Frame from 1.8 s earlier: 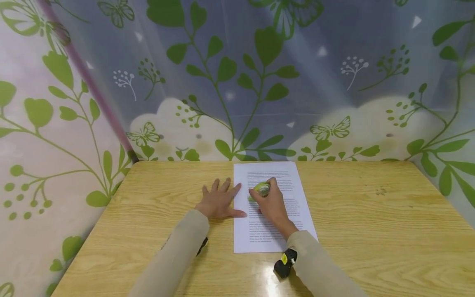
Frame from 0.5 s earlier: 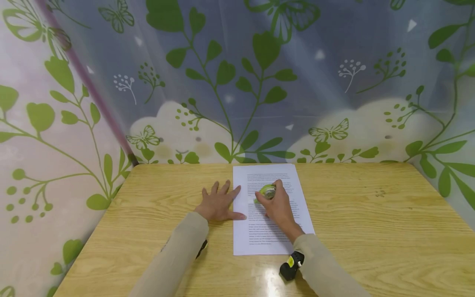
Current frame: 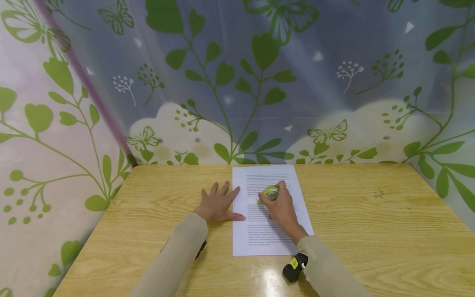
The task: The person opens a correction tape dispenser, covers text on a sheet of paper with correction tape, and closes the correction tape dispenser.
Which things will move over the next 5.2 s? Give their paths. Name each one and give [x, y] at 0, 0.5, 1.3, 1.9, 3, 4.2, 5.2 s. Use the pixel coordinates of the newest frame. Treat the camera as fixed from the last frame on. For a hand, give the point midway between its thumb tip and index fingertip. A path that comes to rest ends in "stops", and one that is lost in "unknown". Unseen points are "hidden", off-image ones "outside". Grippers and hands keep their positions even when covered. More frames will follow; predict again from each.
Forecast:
green correction tape dispenser: [270, 194] [275, 193] [281, 194] [285, 194] [294, 193] [304, 194] [308, 195]
right hand: [264, 189] [270, 189] [274, 190] [279, 190] [287, 189] [296, 190] [300, 190]

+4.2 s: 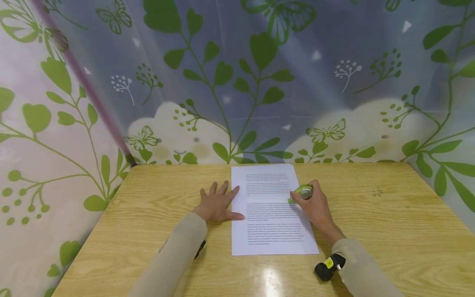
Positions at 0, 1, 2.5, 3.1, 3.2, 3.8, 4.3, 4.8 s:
green correction tape dispenser: [303, 193] [307, 194] [262, 196] [260, 196] [259, 194] [260, 195] [263, 195] [265, 195]
right hand: [295, 189] [299, 189] [256, 189] [254, 190] [254, 190] [255, 190] [258, 191] [259, 191]

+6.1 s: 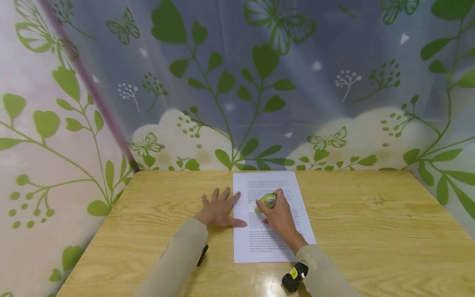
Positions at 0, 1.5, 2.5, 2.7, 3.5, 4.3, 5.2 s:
green correction tape dispenser: [268, 201] [277, 184] [274, 186] [272, 188] [273, 193] stops
left hand: [243, 204] [262, 189] [267, 194] [265, 196] [257, 196] [251, 185] [262, 191]
right hand: [262, 197] [279, 173] [277, 177] [276, 179] [276, 185] [274, 186] [268, 189]

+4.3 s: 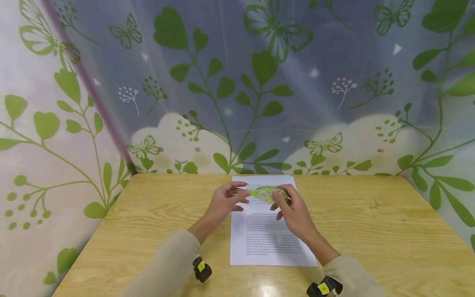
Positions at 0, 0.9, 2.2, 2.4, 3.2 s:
green correction tape dispenser: [267, 194] [267, 197] [229, 199] [222, 206] hidden
left hand: [249, 188] [260, 194] [230, 192] [223, 201] unknown

